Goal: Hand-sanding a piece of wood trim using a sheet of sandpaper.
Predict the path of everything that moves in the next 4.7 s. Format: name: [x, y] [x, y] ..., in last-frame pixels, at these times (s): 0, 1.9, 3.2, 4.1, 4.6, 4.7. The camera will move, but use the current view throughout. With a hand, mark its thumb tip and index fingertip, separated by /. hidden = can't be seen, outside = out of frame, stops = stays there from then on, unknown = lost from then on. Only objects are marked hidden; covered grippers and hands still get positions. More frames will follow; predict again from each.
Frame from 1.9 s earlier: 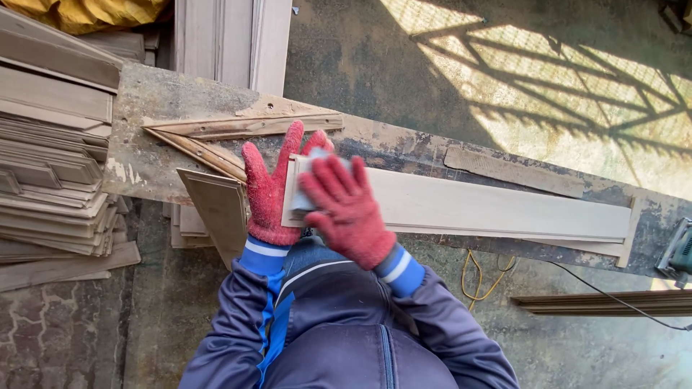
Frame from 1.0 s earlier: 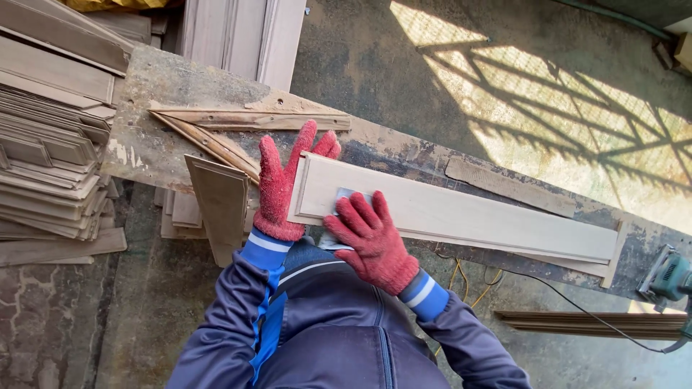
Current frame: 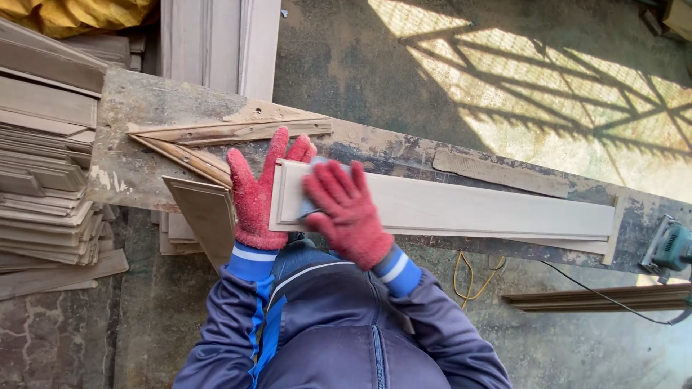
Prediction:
long pale wood trim board: [432, 206] [399, 189] [436, 204] stops
folded blue-grey sandpaper: [317, 188] [397, 189] [493, 202] [537, 233] [538, 226] [495, 229]
left hand: [230, 158]/[284, 134] [308, 211]/[305, 171] [335, 228]/[349, 196] [334, 228]/[348, 194] [339, 227]/[351, 196] [341, 228]/[351, 195]
right hand: [307, 222]/[304, 180] [369, 222]/[398, 175] [486, 208]/[509, 187] [518, 235]/[527, 214] [519, 225]/[522, 214] [494, 227]/[497, 218]

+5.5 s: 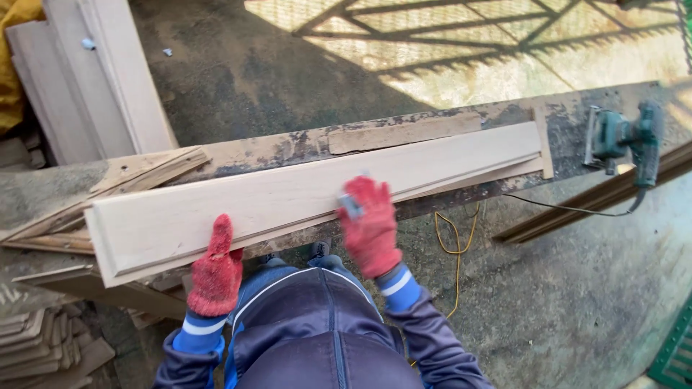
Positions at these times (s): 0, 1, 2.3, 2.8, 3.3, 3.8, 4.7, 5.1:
long pale wood trim board: [324, 190] [322, 194] [344, 195] [338, 189] [337, 190] [341, 192] [332, 195] [339, 192]
folded blue-grey sandpaper: [351, 199] [314, 210] [350, 206] [276, 228] [293, 221] [266, 219] [284, 202] [369, 191]
left hand: [236, 251]/[225, 218] [250, 252]/[235, 221] [238, 230]/[242, 236] [210, 214]/[189, 199] [208, 214]/[186, 199] [209, 214]/[187, 198] [204, 214]/[184, 200] [203, 214]/[184, 201]
right hand: [340, 208]/[342, 191] [304, 218]/[309, 198] [335, 219]/[341, 197] [270, 243]/[269, 222] [288, 229]/[288, 215] [259, 235]/[258, 213] [276, 225]/[275, 202] [350, 206]/[360, 182]

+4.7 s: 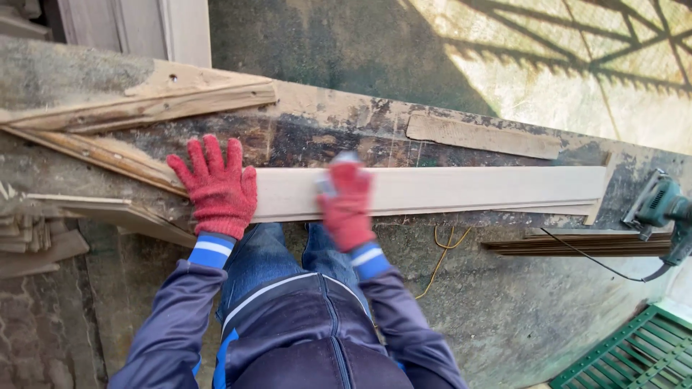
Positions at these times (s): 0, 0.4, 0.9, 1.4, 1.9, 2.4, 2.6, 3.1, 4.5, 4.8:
long pale wood trim board: [395, 191] [403, 190] [400, 188] [406, 187] [393, 196] [385, 184] [398, 175] [387, 198] [393, 198] [368, 215]
folded blue-grey sandpaper: [335, 176] [429, 196] [449, 197] [362, 195] [271, 195] [297, 177] [332, 183] [432, 200] [432, 177] [360, 180]
left hand: [253, 169]/[231, 143] [251, 169]/[230, 144] [246, 170]/[227, 139] [247, 170]/[227, 143] [242, 170]/[223, 142] [243, 167]/[225, 140] [244, 165]/[226, 139] [263, 169]/[222, 155] [424, 187]/[417, 183] [352, 201]/[341, 196]
right hand: [320, 198]/[325, 172] [405, 205]/[422, 181] [430, 205]/[441, 183] [357, 224]/[349, 196] [275, 229]/[261, 198] [294, 217]/[289, 180] [329, 216]/[316, 186] [423, 218]/[443, 171] [457, 203]/[442, 170] [350, 193]/[352, 181]

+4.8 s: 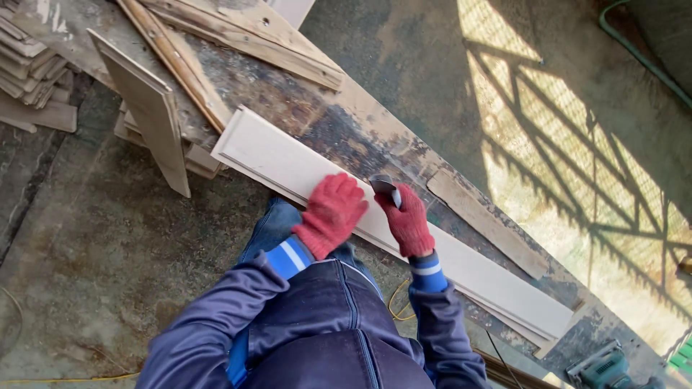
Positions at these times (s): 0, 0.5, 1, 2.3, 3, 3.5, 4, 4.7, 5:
long pale wood trim board: [378, 224] [351, 206] [337, 202] [364, 205] [377, 211] [360, 210] [358, 205] [389, 212] [389, 212]
folded blue-grey sandpaper: [387, 191] [349, 168] [314, 158] [383, 190] [392, 198] [308, 145] [341, 165] [430, 220] [437, 212]
left hand: [370, 205]/[363, 196] [313, 204]/[317, 181] [314, 205]/[318, 181] [318, 201]/[323, 177] [321, 203]/[327, 180] [316, 200]/[320, 179] [313, 201]/[318, 178] [336, 154]/[317, 119] [335, 155]/[319, 123]
right hand: [372, 197]/[379, 189] [345, 174]/[355, 174] [315, 164]/[317, 161] [386, 194]/[388, 193] [402, 205]/[403, 204] [315, 156]/[322, 152] [347, 171]/[351, 168] [435, 222]/[437, 223] [435, 219]/[437, 214]

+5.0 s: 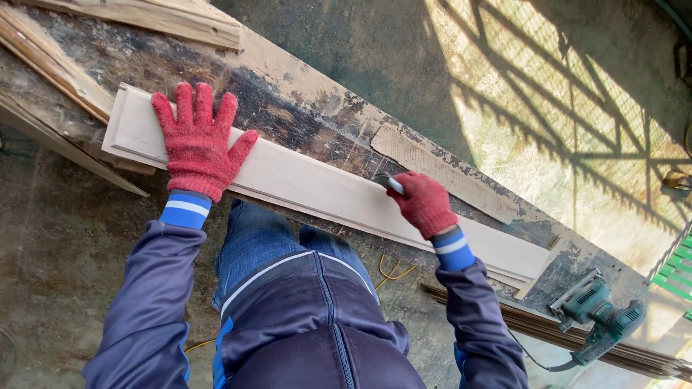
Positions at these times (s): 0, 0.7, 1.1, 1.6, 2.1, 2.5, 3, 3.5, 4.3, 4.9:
long pale wood trim board: [330, 193] [349, 194] [341, 200] [344, 203] [334, 200] [330, 199] [330, 198] [327, 196] [326, 196] [321, 193]
folded blue-grey sandpaper: [388, 183] [420, 214] [431, 225] [302, 193] [315, 189] [351, 192] [342, 192] [334, 190] [346, 197] [304, 183]
left hand: [254, 138]/[229, 101] [250, 139]/[221, 105] [247, 139]/[218, 106] [247, 143]/[222, 109] [245, 143]/[218, 108] [244, 142]/[217, 107] [243, 141]/[216, 106] [241, 141]/[215, 106] [236, 150]/[207, 101] [210, 144]/[184, 86]
right hand: [386, 191]/[388, 185] [432, 209]/[436, 199] [440, 216]/[452, 205] [304, 200]/[321, 171] [319, 193]/[340, 168] [348, 196]/[375, 181] [341, 198]/[367, 182] [331, 196]/[356, 178] [336, 205]/[353, 180] [297, 193]/[306, 160]

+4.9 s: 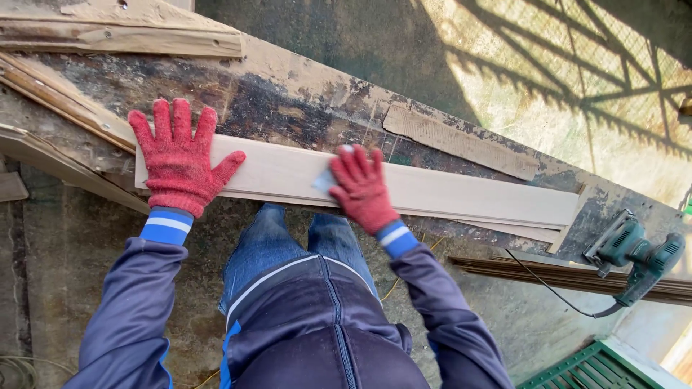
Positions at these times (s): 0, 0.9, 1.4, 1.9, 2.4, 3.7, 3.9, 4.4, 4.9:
long pale wood trim board: [351, 184] [347, 185] [353, 184] [343, 180] [342, 182] [347, 185] [346, 185] [337, 184] [332, 181]
folded blue-grey sandpaper: [332, 177] [367, 179] [413, 186] [370, 177] [277, 159] [348, 185] [386, 190] [321, 186] [345, 190]
left hand: [242, 153]/[209, 102] [240, 157]/[210, 113] [240, 154]/[208, 112] [234, 150]/[201, 107] [225, 147]/[198, 108] [217, 144]/[196, 109] [218, 143]/[198, 109] [215, 142]/[198, 108] [212, 139]/[195, 102]
right hand: [327, 187]/[332, 154] [360, 186]/[372, 159] [398, 186]/[420, 168] [358, 183]/[378, 162] [279, 171]/[288, 139] [341, 189]/[361, 167] [369, 192]/[394, 176] [310, 199]/[315, 170] [336, 200]/[338, 171]

